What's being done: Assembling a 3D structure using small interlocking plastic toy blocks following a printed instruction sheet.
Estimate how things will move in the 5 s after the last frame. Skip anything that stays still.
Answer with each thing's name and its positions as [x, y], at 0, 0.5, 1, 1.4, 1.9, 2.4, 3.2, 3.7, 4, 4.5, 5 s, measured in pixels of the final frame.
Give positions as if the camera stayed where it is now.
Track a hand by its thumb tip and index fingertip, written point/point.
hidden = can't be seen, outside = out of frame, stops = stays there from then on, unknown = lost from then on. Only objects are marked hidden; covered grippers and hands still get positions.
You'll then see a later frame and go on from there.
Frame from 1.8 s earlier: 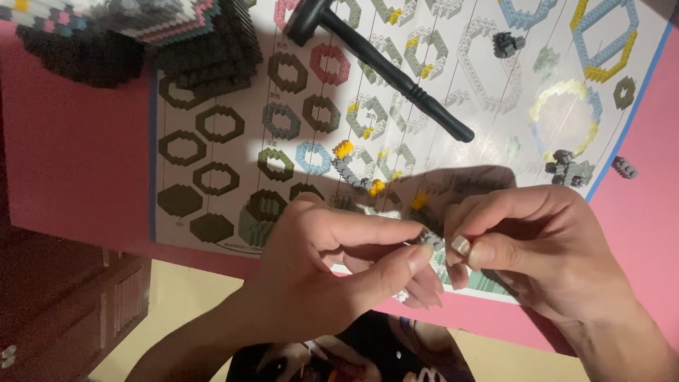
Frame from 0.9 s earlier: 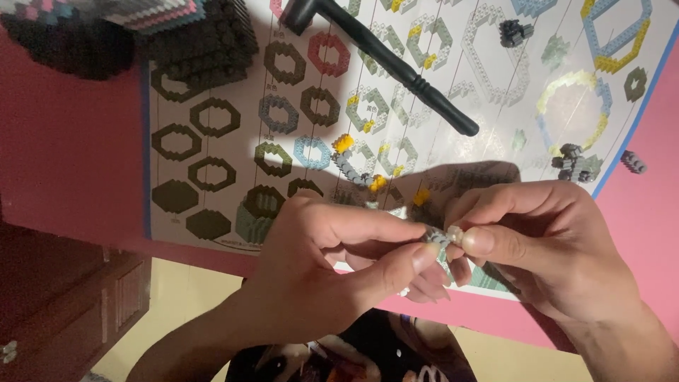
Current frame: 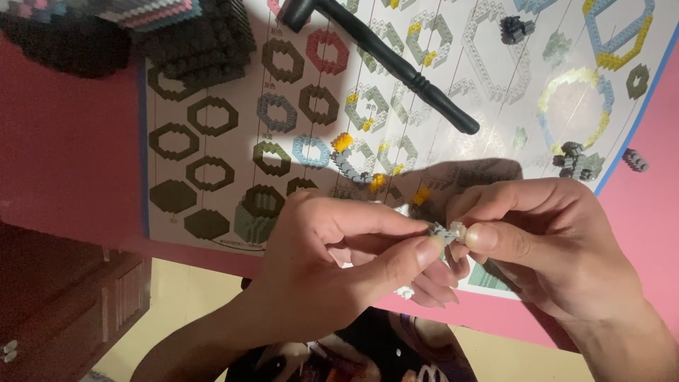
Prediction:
gray and white block segment: [439, 235] [436, 235] [430, 238] [428, 240] [450, 271] [446, 293] [423, 303] [423, 169] [379, 135] [387, 131] [387, 131]
small white block: [457, 229] [451, 230] [444, 235] [440, 235] [470, 268] [467, 287] hidden hidden hidden hidden hidden
left hand: [435, 247]/[452, 260] [430, 248]/[452, 259] [424, 251]/[443, 254] [422, 260]/[427, 237] [424, 274]/[435, 238] [435, 281]/[435, 257] [403, 312]/[410, 283] [392, 218]/[314, 141] [379, 186]/[328, 137] [377, 183]/[329, 139] [367, 171]/[320, 129]
right hand: [467, 236]/[459, 239] [463, 239]/[453, 237] [456, 243]/[442, 233] [443, 243]/[441, 235] [458, 284]/[465, 242] [457, 306]/[459, 271] [442, 325]/[435, 270] [434, 181]/[458, 169] [387, 158]/[420, 148] [412, 197]/[442, 153] [389, 196]/[432, 158]

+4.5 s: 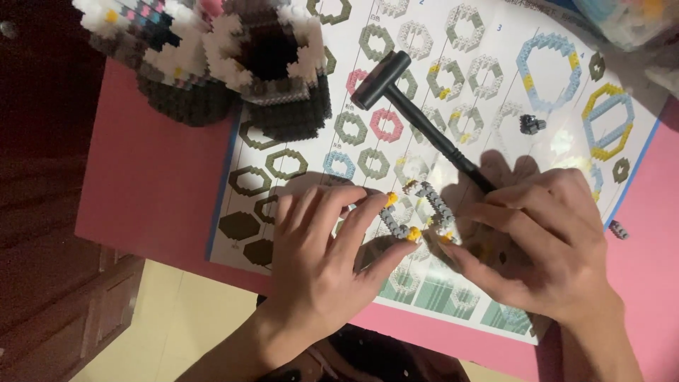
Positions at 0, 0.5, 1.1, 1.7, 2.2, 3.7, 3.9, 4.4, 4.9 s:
gray and white block segment: [437, 204] [437, 204] [437, 204] [424, 188] stops
gray block segment with yellow ends: [392, 221] [386, 211] [384, 209] [383, 208] [384, 210] [375, 200] stops
left hand: [418, 233]/[385, 196] [409, 223]/[378, 188] [406, 224]/[381, 180] [409, 224]/[378, 178] [401, 223]/[383, 180] [382, 221]/[375, 173] stops
right hand: [442, 246]/[468, 213] [422, 243]/[460, 217] [424, 249]/[463, 197] [400, 270]/[422, 173] [415, 302]/[448, 181] [469, 279]/[474, 311] [438, 364]/[463, 306] [419, 361]/[460, 298] [410, 352]/[493, 321]

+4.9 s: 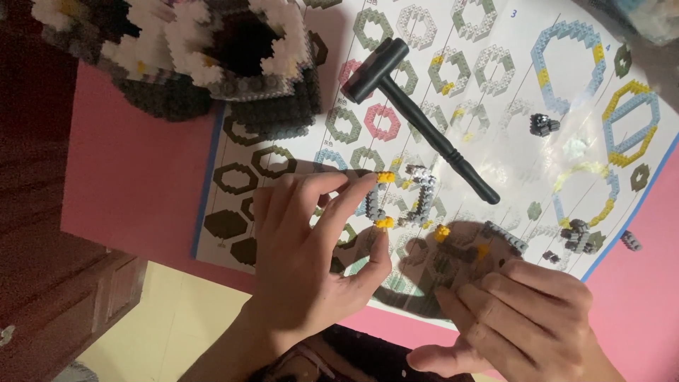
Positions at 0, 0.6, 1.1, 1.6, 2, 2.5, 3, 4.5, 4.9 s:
gray block segment with yellow ends: [373, 202] [373, 201] [376, 201] [379, 200] [379, 200] [382, 193] [384, 193] [374, 188] [375, 187]
left hand: [375, 222]/[374, 176] [375, 224]/[374, 178] [377, 222]/[377, 177] [377, 221]/[380, 174] [381, 223]/[381, 177] [388, 214]/[382, 176] stops
right hand: [402, 361]/[491, 335] [404, 354]/[473, 311] [440, 253]/[451, 246] [420, 237]/[435, 214] [397, 238]/[424, 178] [399, 229]/[427, 182] [399, 234]/[456, 202] [403, 241]/[464, 215] [401, 242]/[470, 219]

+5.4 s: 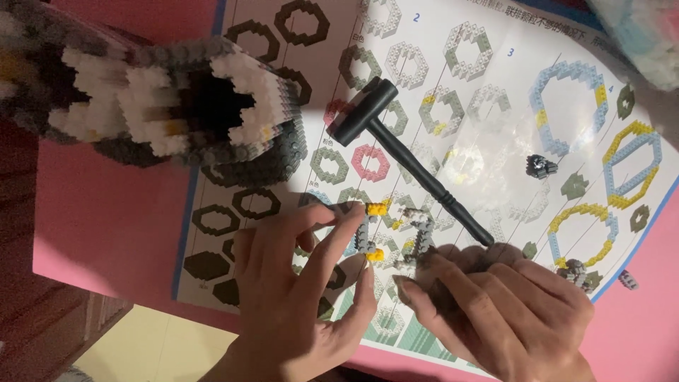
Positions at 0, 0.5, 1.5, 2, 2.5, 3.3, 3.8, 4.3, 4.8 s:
gray and white block segment: [422, 236] [423, 236] [428, 230] [421, 229] [421, 329] [454, 303] [447, 306] [436, 313] [431, 312]
gray block segment with yellow ends: [364, 233] [368, 234] [374, 236] [377, 233] [375, 225] stops
left hand: [366, 260]/[357, 215] [362, 263]/[362, 214] [363, 256]/[367, 215] [389, 264]/[362, 213] [425, 320]/[403, 271] [439, 264]/[439, 257] [431, 271]/[428, 263] [423, 271]/[403, 287] [417, 270]/[399, 288]
right hand: [401, 282]/[441, 268] [406, 280]/[442, 258] [398, 265]/[457, 241] [423, 249]/[461, 237] [432, 324]/[449, 336] [422, 331]/[455, 294] [448, 318]/[469, 306] [477, 310]/[471, 348] [474, 315]/[460, 342]

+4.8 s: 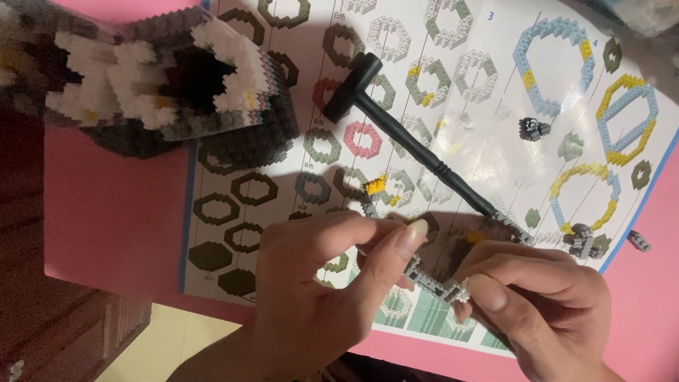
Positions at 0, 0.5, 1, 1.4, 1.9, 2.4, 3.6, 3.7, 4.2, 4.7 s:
gray and white block segment: [430, 281] [426, 285] [428, 287] [438, 275] [425, 265] [426, 286] [421, 272] [416, 278] [381, 266] [405, 253]
small white block: [463, 293] [466, 298] hidden hidden hidden hidden hidden hidden hidden [465, 279]
left hand: [409, 234]/[394, 257] [414, 234]/[391, 278] [415, 241]/[400, 266] [414, 254]/[410, 262] [431, 279]/[412, 282] [442, 292]/[430, 285] [439, 262]/[419, 272] [437, 271]/[422, 277] [404, 258]/[384, 291] [409, 258]/[425, 319]
right hand: [473, 281]/[464, 312] [478, 305]/[460, 283] [462, 294]/[456, 292] [469, 283]/[461, 286] [463, 277]/[454, 262] [461, 288]/[458, 281] [454, 278]/[456, 279] [455, 282]/[454, 283] [488, 295]/[483, 291] [480, 265]/[475, 278]

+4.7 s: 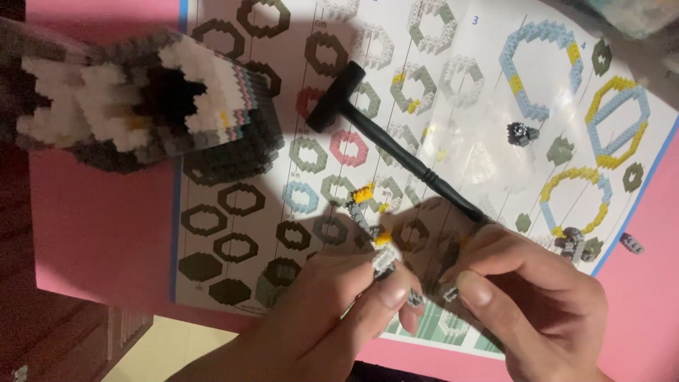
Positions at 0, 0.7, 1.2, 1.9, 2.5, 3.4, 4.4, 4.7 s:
gray and white block segment: [390, 270] [399, 278] [403, 275] [402, 273] [404, 272] [401, 267] [403, 265] [404, 261]
small white block: [451, 294] [434, 307] [435, 303] [438, 304] [438, 302] [432, 293] [438, 292] [437, 289]
left hand: [392, 276]/[411, 334] [410, 286]/[387, 348] [412, 289]/[391, 347] [411, 287]/[397, 348] [411, 288]/[395, 344] [409, 289]/[411, 320] [411, 281]/[417, 328] [410, 279]/[416, 325]
right hand: [465, 281]/[461, 293] [448, 294]/[443, 311] [448, 289]/[441, 307] [450, 287]/[446, 309] [450, 286]/[445, 305] [442, 284]/[438, 294] [449, 278]/[439, 291] [446, 275]/[440, 286]

